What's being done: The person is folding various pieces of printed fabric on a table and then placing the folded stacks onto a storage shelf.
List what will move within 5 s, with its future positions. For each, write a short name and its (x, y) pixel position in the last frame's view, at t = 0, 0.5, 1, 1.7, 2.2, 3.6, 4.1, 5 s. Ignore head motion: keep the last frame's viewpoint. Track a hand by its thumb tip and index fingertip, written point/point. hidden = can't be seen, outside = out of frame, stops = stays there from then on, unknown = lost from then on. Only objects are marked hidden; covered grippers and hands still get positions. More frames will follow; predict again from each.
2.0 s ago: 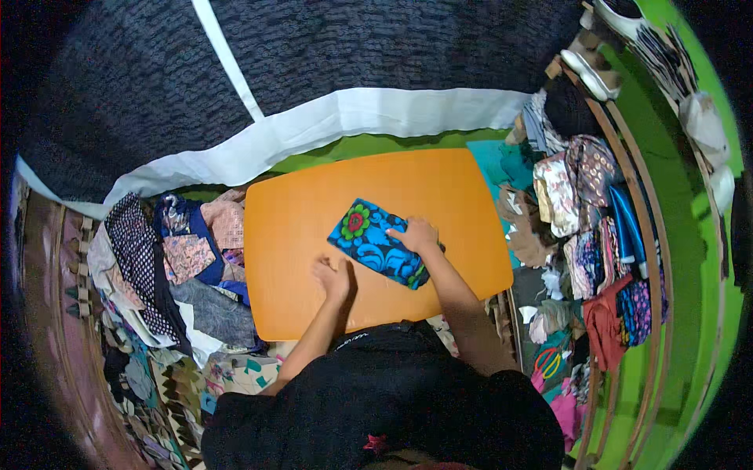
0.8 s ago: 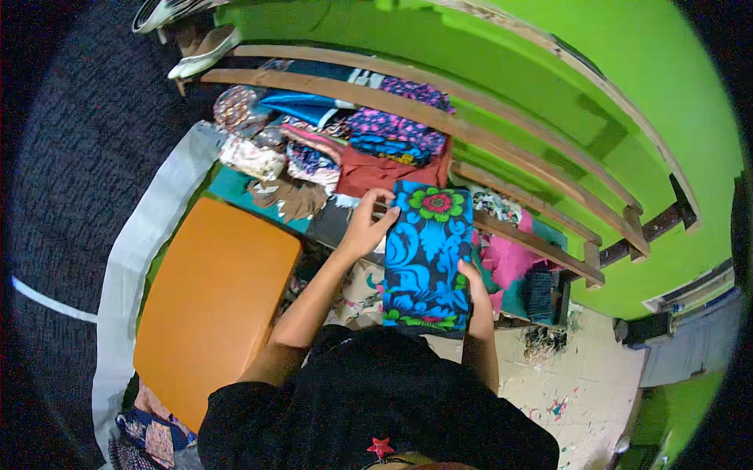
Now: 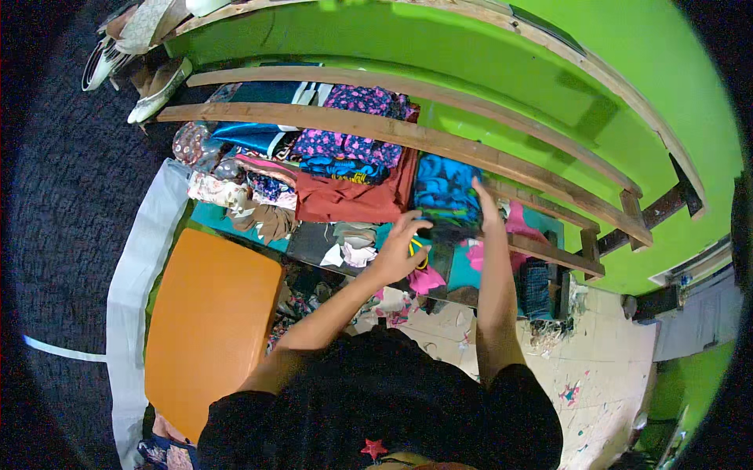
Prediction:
folded blue floral fabric: (447, 192) (448, 187) (428, 185) (389, 313) hidden hidden hidden hidden
left hand: (422, 248)/(425, 226) (434, 253)/(445, 229) (404, 280)/(408, 262) (247, 446)/(241, 439) outside outside outside unknown
right hand: (468, 179)/(467, 181) (458, 179)/(460, 182) (450, 193)/(460, 183) (242, 430)/(241, 433) outside outside outside (144, 465)/(141, 465)

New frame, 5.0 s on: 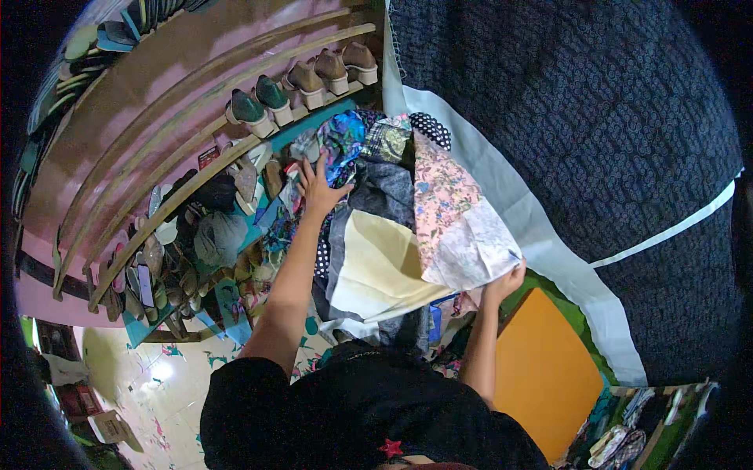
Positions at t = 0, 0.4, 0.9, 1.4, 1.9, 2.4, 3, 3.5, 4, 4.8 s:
pink floral fabric: (453, 217) (469, 230) (440, 217) (415, 227) (409, 234) (410, 253) (426, 228) (443, 232) (404, 214) (466, 228)
navy polka-dot fabric: (431, 129) (431, 129) (431, 129) (431, 129) (431, 129) (431, 129) (456, 138) (456, 192) (455, 226) (417, 230)
cream fabric: (379, 268) (420, 317) stops
left hand: (349, 187)/(323, 154) (350, 190)/(332, 162) (348, 183)/(328, 157) (414, 204)/(403, 201) (435, 196)/(427, 196) (407, 201)/(403, 188) (382, 187)/(387, 162) (379, 181)/(388, 168) (391, 176)/(386, 167) (414, 200)/(410, 178)
right hand: (509, 259)/(508, 249) (545, 276)/(533, 264) (474, 239)/(454, 236) (385, 289)/(382, 283) (465, 229)/(466, 228) (444, 204)/(441, 203) (477, 189)/(474, 174) (482, 230)/(475, 221) (404, 234)/(399, 232) (532, 216)/(519, 199)

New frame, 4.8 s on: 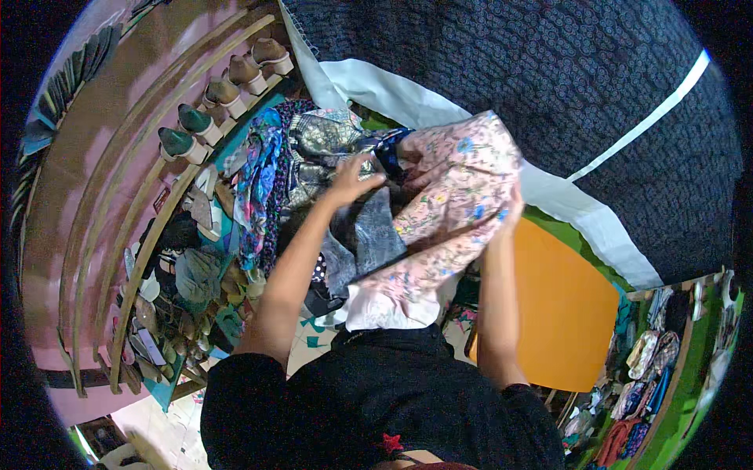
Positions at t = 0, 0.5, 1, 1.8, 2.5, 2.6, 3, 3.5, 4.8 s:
pink floral fabric: (447, 211) (469, 217) (439, 236) (498, 239) (542, 260) (535, 260) (547, 277) (547, 285) (545, 300)
navy polka-dot fabric: (395, 216) (374, 222) (379, 223) (392, 214) (367, 154) (373, 158) (373, 178) (381, 185) (385, 210)
gray denim-look fabric: (365, 235) (351, 252) (347, 266) (352, 274) (332, 224) (329, 225) (308, 257) stops
white fabric: hidden hidden hidden hidden (416, 244) (402, 244) (381, 273) stops
left hand: (383, 186)/(373, 161) (360, 246)/(361, 221) (369, 239)/(370, 216) (347, 212)/(343, 205) (287, 125)/(266, 116) (306, 134)/(282, 116) (353, 198)/(341, 162) (346, 198)/(336, 167) (309, 201)/(265, 182)
right hand: (516, 178)/(497, 160) (549, 208)/(534, 185) (476, 236)/(461, 229) (515, 268)/(502, 264) (547, 284)/(536, 276) (552, 283)/(541, 275) (562, 299)/(553, 289) (550, 329)/(545, 317) (459, 325)/(447, 328)

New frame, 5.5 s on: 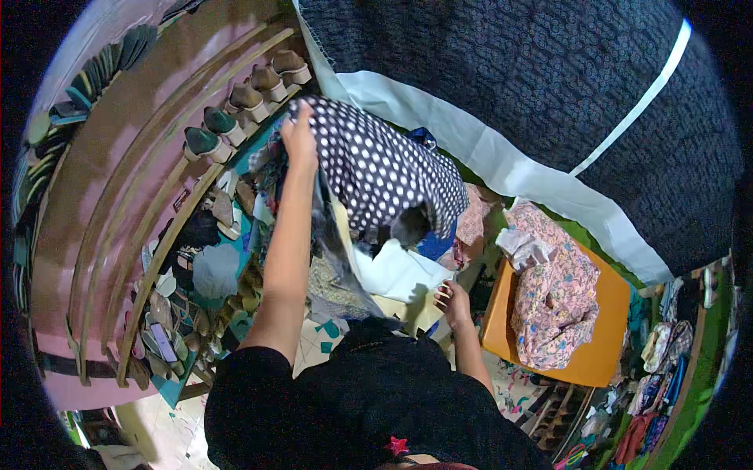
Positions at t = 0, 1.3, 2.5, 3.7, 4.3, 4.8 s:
pink floral fabric: (552, 288) (552, 288) (551, 306) (562, 304) (586, 291) (661, 267)
gray denim-look fabric: (329, 235) (290, 217) hidden hidden hidden hidden
cream fabric: (400, 308) (375, 309) stops
left hand: (302, 104)/(309, 111) (359, 173)/(342, 148) (507, 305)/(511, 289) (569, 273)/(587, 269) (607, 214)/(607, 209) (646, 259)/(643, 260)
right hand: (450, 282)/(443, 281) (470, 293)/(467, 291) (575, 330)/(588, 324) (586, 301)/(585, 292) (628, 286)/(627, 281) (667, 302)/(673, 289)

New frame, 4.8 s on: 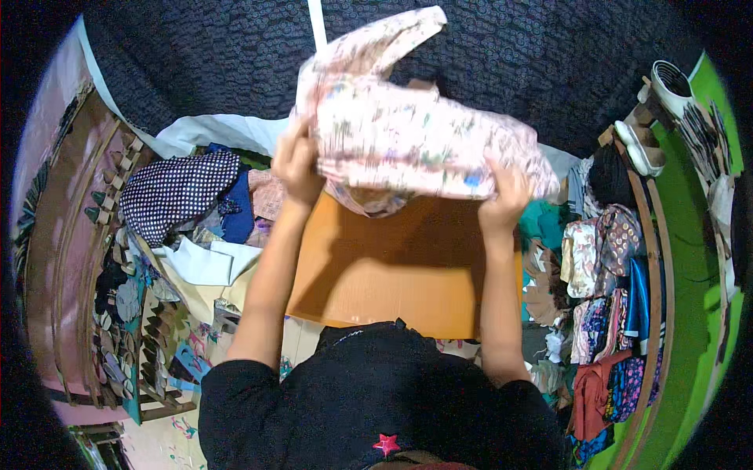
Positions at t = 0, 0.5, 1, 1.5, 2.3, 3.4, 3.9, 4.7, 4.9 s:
pink floral fabric: (412, 135) (398, 238) (396, 244) (366, 249) (365, 255) (401, 118) (379, 235) (373, 268) (378, 266)
left hand: (325, 140)/(312, 145) (336, 269)/(319, 263) (301, 221)/(293, 220) (264, 285)/(248, 279) (277, 252)/(270, 245) (213, 62)/(232, 47) (250, 268)/(236, 265) (254, 290)/(248, 284) (283, 262)/(279, 256)
right hand: (497, 183)/(489, 158) (428, 308)/(423, 293) (407, 289)/(423, 262) (411, 298)/(434, 277) (447, 311)/(470, 302) (626, 179)/(620, 155) (499, 303)/(495, 298) (477, 350)/(483, 350) (484, 309)/(489, 311)

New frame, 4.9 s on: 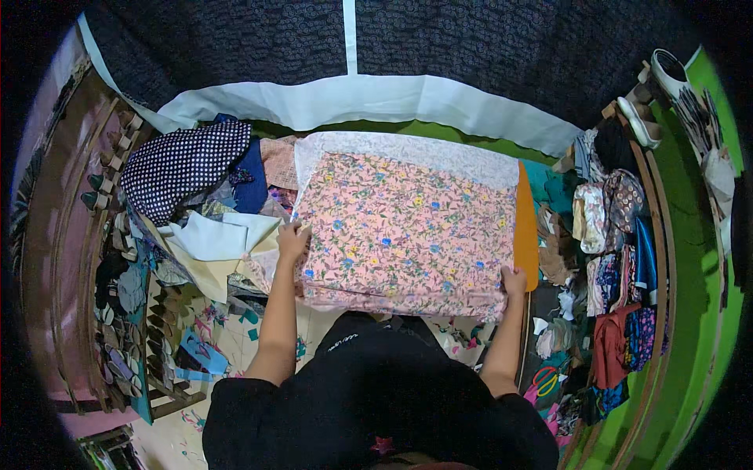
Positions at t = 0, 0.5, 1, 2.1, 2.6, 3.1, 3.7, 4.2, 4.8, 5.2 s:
pink floral fabric: (402, 229) (405, 226) (392, 223) (388, 189) (372, 219) (385, 216) (407, 196) (426, 192) (427, 201) (427, 212)
left hand: (304, 231)/(298, 225) (312, 207)/(296, 200) (308, 205)/(310, 201) (273, 85)/(274, 91) (256, 194)/(247, 200) (277, 251)/(286, 251) (304, 245)/(292, 234) (397, 217)/(403, 187) (372, 188)/(367, 184) (352, 212)/(355, 207)
right hand: (501, 269)/(504, 271) (485, 208)/(495, 197) (439, 193)/(441, 171) (500, 124)/(512, 115) (454, 210)/(477, 201) (486, 206)/(490, 209) (483, 214)/(497, 201) (449, 265)/(464, 244) (474, 275)/(475, 268) (497, 292)/(500, 286)

